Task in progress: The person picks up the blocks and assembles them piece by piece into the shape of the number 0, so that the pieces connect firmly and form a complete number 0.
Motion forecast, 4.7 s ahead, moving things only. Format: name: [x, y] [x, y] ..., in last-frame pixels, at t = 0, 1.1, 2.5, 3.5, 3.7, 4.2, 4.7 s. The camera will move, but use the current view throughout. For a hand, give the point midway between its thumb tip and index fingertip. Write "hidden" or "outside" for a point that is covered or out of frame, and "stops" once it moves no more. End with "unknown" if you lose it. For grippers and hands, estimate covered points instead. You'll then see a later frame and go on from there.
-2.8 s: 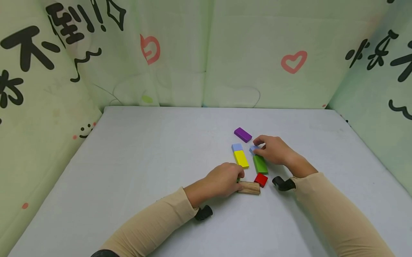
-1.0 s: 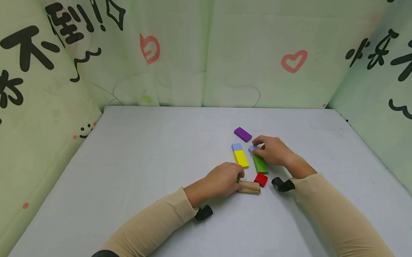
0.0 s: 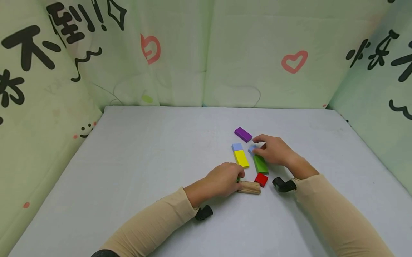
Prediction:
left hand: [247, 182] [247, 183] [247, 182] [243, 159] stops
right hand: [257, 146] [263, 160] [264, 168] stops

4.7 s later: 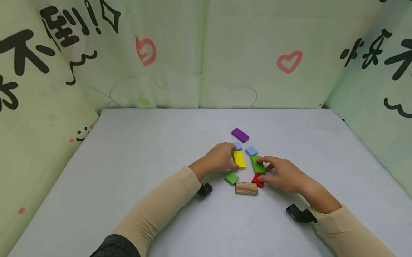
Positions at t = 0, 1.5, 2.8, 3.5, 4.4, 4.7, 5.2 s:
yellow rectangular block: [239, 160] [231, 161] [225, 163] stops
left hand: [242, 158] [235, 159] [229, 161] [228, 161] unknown

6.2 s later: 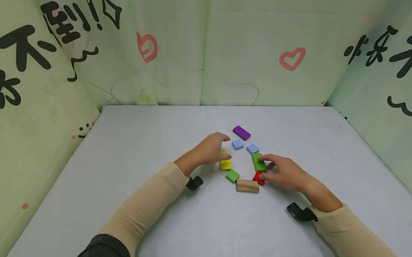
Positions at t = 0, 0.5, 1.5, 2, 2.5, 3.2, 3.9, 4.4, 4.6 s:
left hand: [235, 148] [241, 142] [243, 142] [245, 142] [245, 143] [238, 144] stops

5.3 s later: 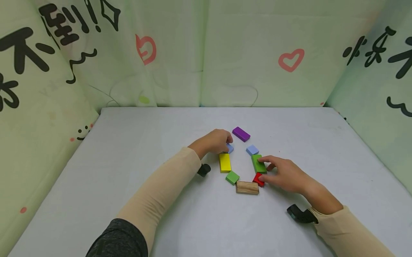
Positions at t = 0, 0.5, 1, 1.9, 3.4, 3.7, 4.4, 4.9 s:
left hand: [235, 147] [235, 147] [235, 147] [230, 148] [235, 164] [237, 167] stops
right hand: [263, 168] [262, 168] [263, 168] [263, 168] [263, 168] [262, 168] [262, 168] [262, 159]

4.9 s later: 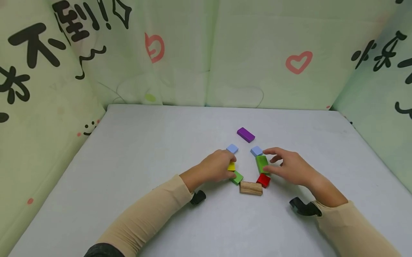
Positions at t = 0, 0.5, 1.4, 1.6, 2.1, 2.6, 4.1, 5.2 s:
purple rectangular block: [246, 135] [246, 135] [246, 135] [246, 134] [245, 136] [245, 139] [242, 144] [242, 145]
right hand: [266, 160] [261, 144] [254, 133] [253, 133] [250, 135] [248, 137] [245, 142] [246, 143]

